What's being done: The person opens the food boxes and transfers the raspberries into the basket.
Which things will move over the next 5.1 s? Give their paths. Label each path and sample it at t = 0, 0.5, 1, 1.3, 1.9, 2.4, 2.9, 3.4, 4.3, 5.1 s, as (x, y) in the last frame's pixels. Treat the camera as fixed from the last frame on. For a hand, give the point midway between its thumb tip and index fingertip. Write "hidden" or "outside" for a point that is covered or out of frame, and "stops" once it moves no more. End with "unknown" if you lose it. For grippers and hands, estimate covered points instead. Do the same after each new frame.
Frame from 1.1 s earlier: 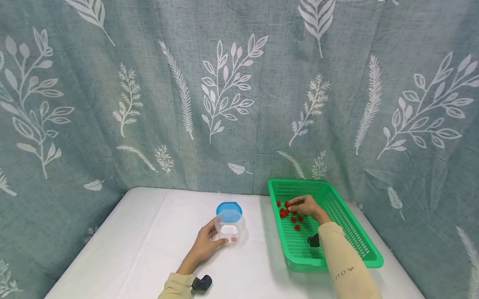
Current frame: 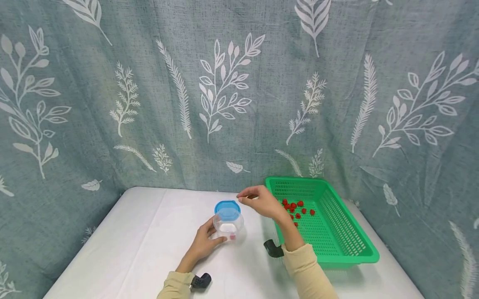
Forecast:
red raspberry: (232, 238) (232, 238) (232, 238) (232, 238) hidden hidden (228, 228) (228, 228) (235, 199) (286, 170)
right hand: (245, 197) (240, 209) (234, 219) (234, 224) (238, 229) (237, 226) (235, 226) (234, 226) (240, 198) (292, 169)

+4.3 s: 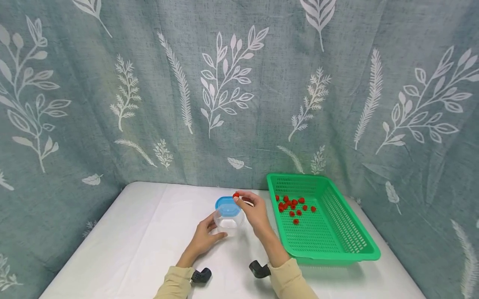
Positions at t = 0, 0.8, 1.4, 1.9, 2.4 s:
red raspberry: (237, 195) (288, 167) (303, 200) stops
right hand: (241, 194) (294, 166) (306, 194) (307, 201) (306, 203)

